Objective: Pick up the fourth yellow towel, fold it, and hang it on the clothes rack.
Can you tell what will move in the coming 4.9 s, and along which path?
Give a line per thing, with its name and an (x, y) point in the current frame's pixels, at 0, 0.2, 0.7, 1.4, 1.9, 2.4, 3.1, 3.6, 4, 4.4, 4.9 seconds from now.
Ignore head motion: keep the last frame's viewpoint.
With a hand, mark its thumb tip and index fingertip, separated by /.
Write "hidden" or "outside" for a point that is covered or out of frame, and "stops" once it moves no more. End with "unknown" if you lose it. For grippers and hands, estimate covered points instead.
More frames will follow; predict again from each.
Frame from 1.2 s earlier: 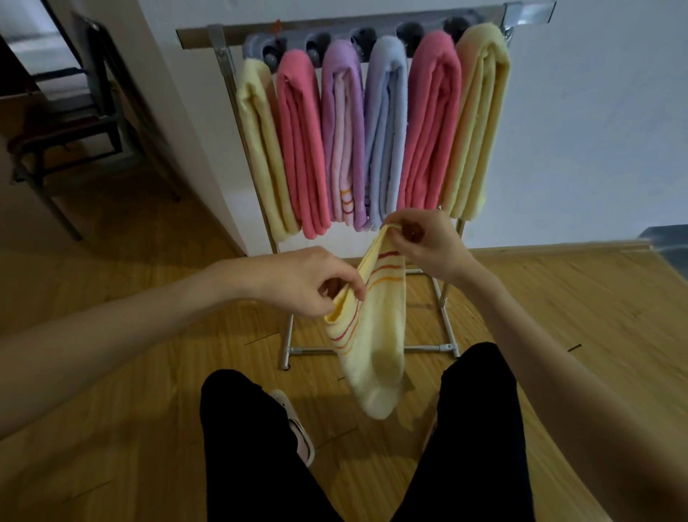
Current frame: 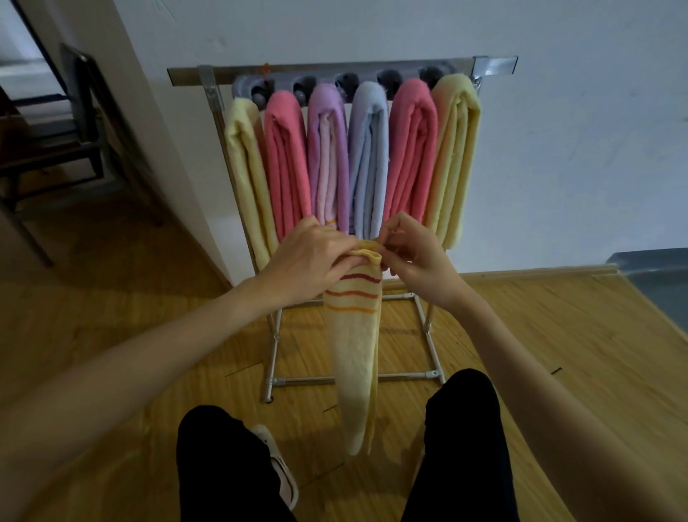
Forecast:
yellow towel with red and orange stripes: (355, 339) (358, 338) (364, 324) (349, 311) (351, 366) (336, 363) (320, 325) (289, 258) (231, 141) (246, 107) (251, 149)
left hand: (368, 255)/(358, 256) (372, 247)/(366, 249) (368, 228)/(367, 217) (353, 374)/(348, 360) (351, 343)/(348, 335) (350, 330)/(351, 335) (311, 305)/(316, 298) (259, 245)/(277, 249) (198, 122)/(207, 102) (171, 76)/(189, 63) (213, 124)/(218, 115)
right hand: (374, 248)/(382, 242) (377, 245)/(382, 242) (392, 227)/(387, 210) (383, 225)/(376, 218) (429, 339)/(434, 335) (374, 339)/(355, 325) (343, 304)/(346, 300) (320, 253)/(303, 264) (268, 125)/(244, 107) (257, 79)/(245, 69) (254, 117)/(249, 110)

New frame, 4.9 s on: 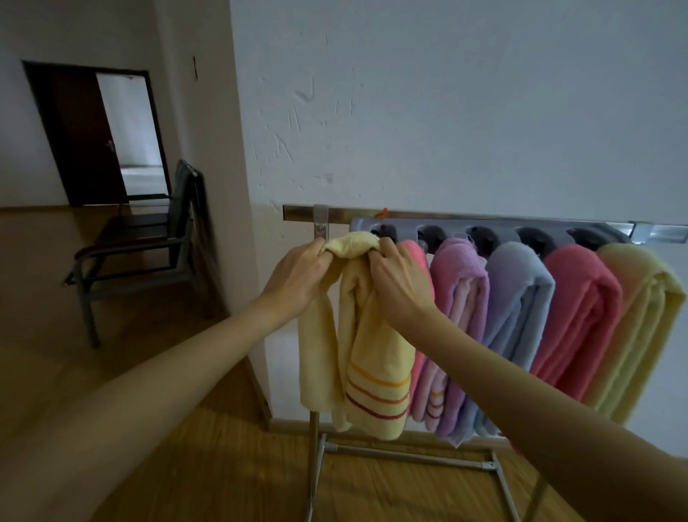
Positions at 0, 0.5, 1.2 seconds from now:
yellow towel with red and orange stripes: (363, 301) (374, 317) (376, 320)
left hand: (323, 267)/(330, 258) (330, 342)/(336, 340) (337, 325)/(325, 319)
right hand: (379, 270)/(372, 259) (393, 298)/(381, 284) (402, 314)/(406, 315)

